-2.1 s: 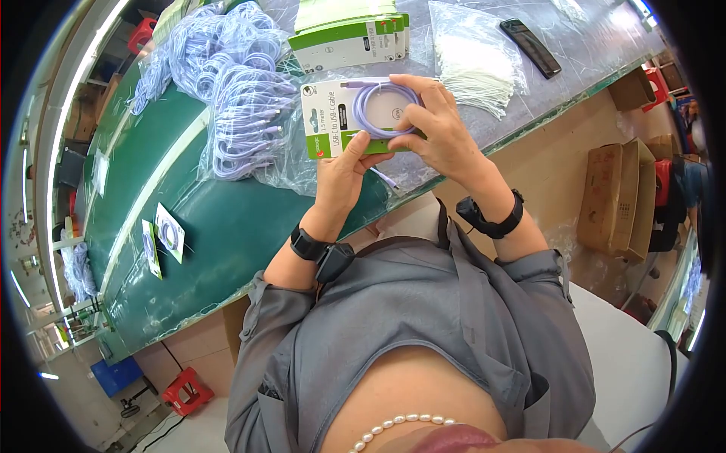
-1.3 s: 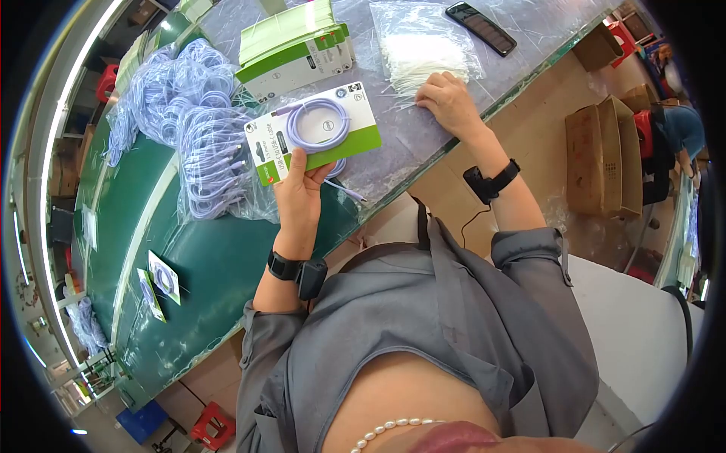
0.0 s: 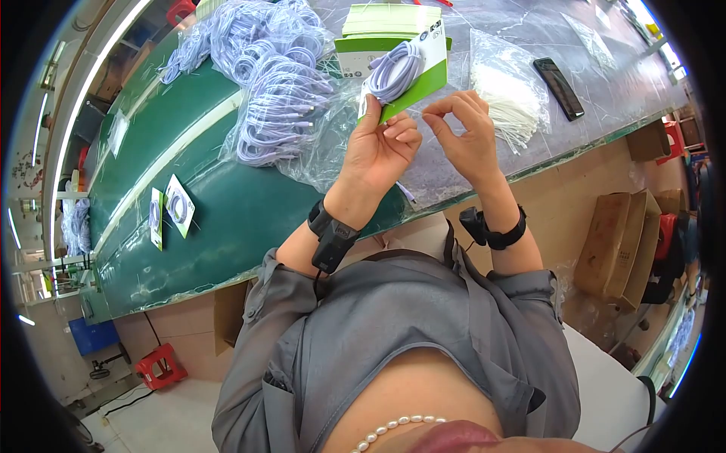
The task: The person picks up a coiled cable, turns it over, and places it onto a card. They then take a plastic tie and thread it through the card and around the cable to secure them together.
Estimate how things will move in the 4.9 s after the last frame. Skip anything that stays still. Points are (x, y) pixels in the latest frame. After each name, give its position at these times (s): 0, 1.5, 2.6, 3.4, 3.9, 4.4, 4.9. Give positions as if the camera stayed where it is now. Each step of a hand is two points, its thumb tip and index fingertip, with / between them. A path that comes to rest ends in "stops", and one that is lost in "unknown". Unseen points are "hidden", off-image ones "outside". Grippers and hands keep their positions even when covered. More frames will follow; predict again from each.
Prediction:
white and green packaging card: (404, 70) (401, 103) (468, 193) (467, 200) (403, 104) (414, 124) (463, 183)
coiled lavender cable: (394, 71) (422, 104) hidden hidden (436, 105) (445, 119) hidden
white plastic zip tie: (415, 111) (416, 136) hidden hidden (440, 132) hidden hidden
left hand: (364, 95)/(386, 104) (397, 132)/(400, 116) (432, 172)/(451, 156) (434, 175)/(448, 157) (407, 138)/(399, 114) (417, 148)/(406, 121) (427, 172)/(439, 160)
right hand: (431, 117)/(435, 115) (423, 145)/(425, 142) (444, 164)/(418, 160) (453, 166)/(428, 143) (460, 150)/(462, 139) (455, 148)/(454, 136) (440, 177)/(449, 155)

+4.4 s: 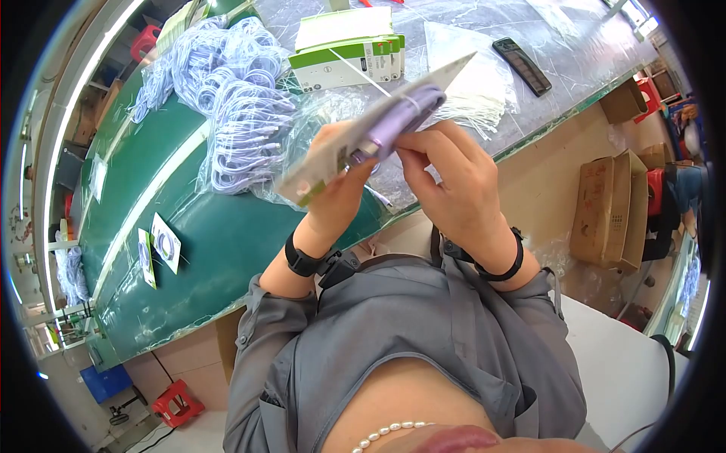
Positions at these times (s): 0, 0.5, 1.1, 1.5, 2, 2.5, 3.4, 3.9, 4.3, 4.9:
white and green packaging card: (369, 130) (426, 182) (423, 182) (427, 198) (425, 201) (427, 198) stops
white plastic zip tie: hidden hidden hidden (430, 158) (430, 173) (432, 180) hidden hidden hidden hidden
left hand: (375, 154)/(360, 129) (388, 177)/(395, 163) (385, 177)/(391, 163) (398, 191)/(401, 175) (395, 188)/(394, 178) (393, 181)/(390, 169) (394, 184)/(394, 175) (392, 183)/(395, 182) stops
right hand: (412, 148)/(408, 136) (406, 178)/(413, 154) (415, 188)/(421, 161) (414, 190)/(421, 161) (407, 176)/(412, 146) (416, 191)/(422, 162) (419, 204)/(423, 175) (417, 206)/(421, 178) (414, 204)/(418, 177) (415, 197)/(422, 170)

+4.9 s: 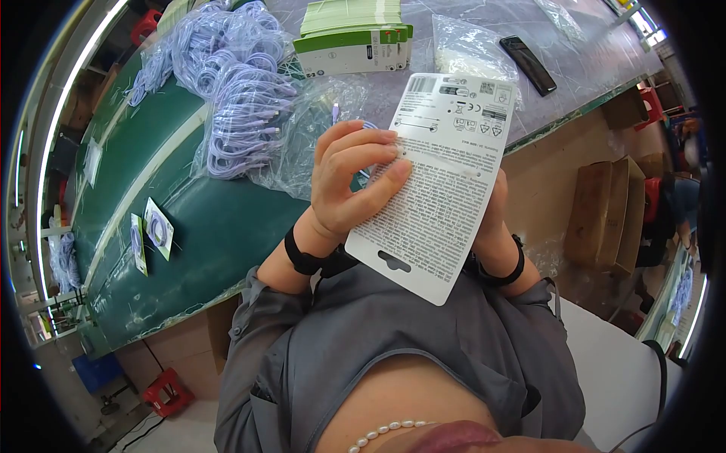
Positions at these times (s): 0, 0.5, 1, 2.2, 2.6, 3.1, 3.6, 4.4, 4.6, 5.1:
white and green packaging card: (434, 185) (377, 100) (366, 79) (248, 58) (230, 80) (248, 77) (254, 96) (352, 96) (355, 95) (359, 97)
coiled lavender cable: hidden (395, 105) (378, 78) (260, 47) (246, 69) (272, 74) (265, 95) (357, 98) (361, 100) (366, 103)
white plastic zip tie: hidden (381, 137) (371, 115) (261, 79) (246, 99) hidden hidden hidden hidden hidden
white plastic zip tie: hidden hidden hidden hidden hidden hidden hidden (450, 112) (449, 110) (448, 96)
left hand: (398, 172)/(406, 168) (367, 139)/(362, 113) (355, 118)/(362, 99) (236, 84)/(249, 70) (217, 95)/(224, 84) (248, 100)/(246, 90) (276, 113)/(278, 96) (353, 116)/(358, 104) (359, 118)/(362, 105) (364, 124)/(367, 111)
right hand: (421, 187)/(431, 159) (440, 123)/(444, 98) (393, 116)/(394, 90) (310, 72)/(291, 57) (306, 82)/(290, 62) (290, 71)/(304, 29) (434, 73)/(435, 70) (459, 109)/(461, 108) (458, 106)/(460, 105) (450, 105)/(455, 104)

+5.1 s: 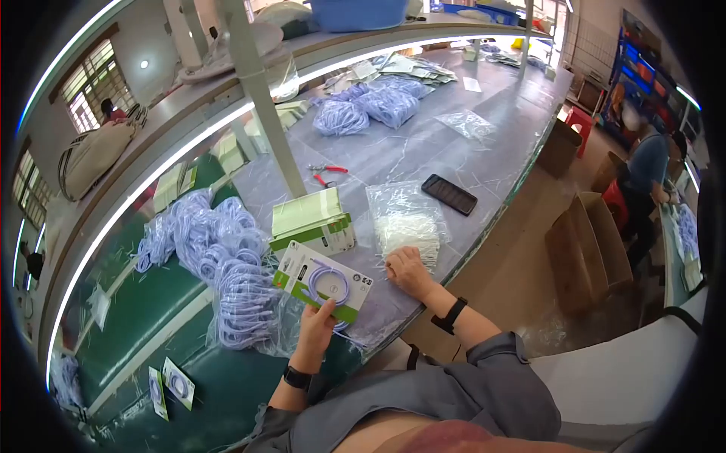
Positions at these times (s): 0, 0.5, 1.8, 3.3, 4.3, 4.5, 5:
white and green packaging card: (322, 282) (298, 279) (240, 271) (257, 256) (268, 266) (271, 270) (260, 277)
coiled lavender cable: (328, 285) (296, 279) hidden (263, 261) (273, 265) (275, 268) (265, 274)
white plastic zip tie: (385, 260) (378, 251) (246, 275) hidden hidden (301, 289) (297, 292)
left hand: (330, 301)/(330, 290) (286, 295)/(303, 279) (248, 288)/(246, 290) (263, 281)/(270, 262) (280, 283)/(282, 266) (274, 286)/(283, 271) (265, 295)/(273, 278)
right hand: (390, 265)/(392, 264) (379, 254)/(380, 250) (270, 285)/(264, 283) (319, 265)/(318, 249) (315, 269)/(305, 264) (314, 285)/(307, 286) (306, 289)/(310, 288)

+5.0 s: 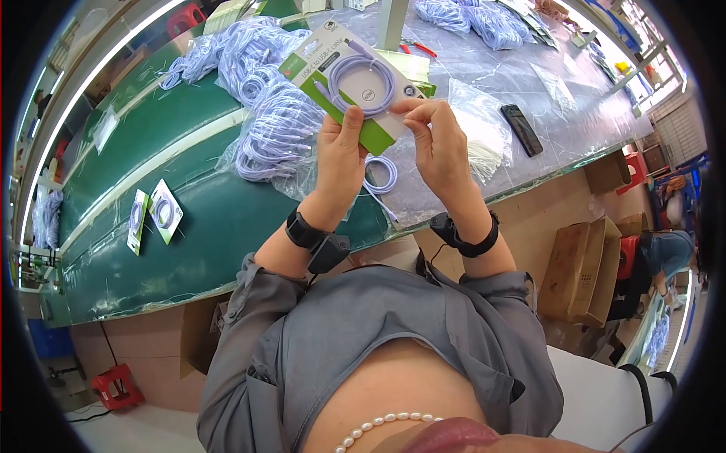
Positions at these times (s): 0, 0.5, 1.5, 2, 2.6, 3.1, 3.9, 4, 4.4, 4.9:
white and green packaging card: (353, 86) (369, 93) (369, 87) (378, 83) (393, 86) (390, 100) (457, 187) (458, 192) (456, 201) (450, 181)
coiled lavender cable: (361, 85) (377, 92) (381, 100) (391, 97) (411, 108) (405, 120) hidden hidden hidden hidden
white plastic zip tie: (397, 117) hidden hidden (417, 131) hidden hidden hidden hidden hidden hidden
left hand: (350, 106)/(364, 95) (362, 114)/(375, 103) (382, 117)/(378, 107) (387, 119)/(387, 101) (399, 138)/(401, 119) (396, 141)/(402, 130) (404, 154)/(412, 136) (404, 155)/(413, 137) (410, 165)/(416, 144) (408, 160)/(408, 134)
right hand: (409, 117)/(415, 118) (406, 137)/(409, 139) (405, 138)/(409, 137) (433, 132)/(434, 131) (418, 150)/(426, 146) (414, 154)/(419, 153) (464, 185)/(437, 164) (463, 192)/(440, 168) (452, 206)/(445, 176) (436, 195)/(446, 159)

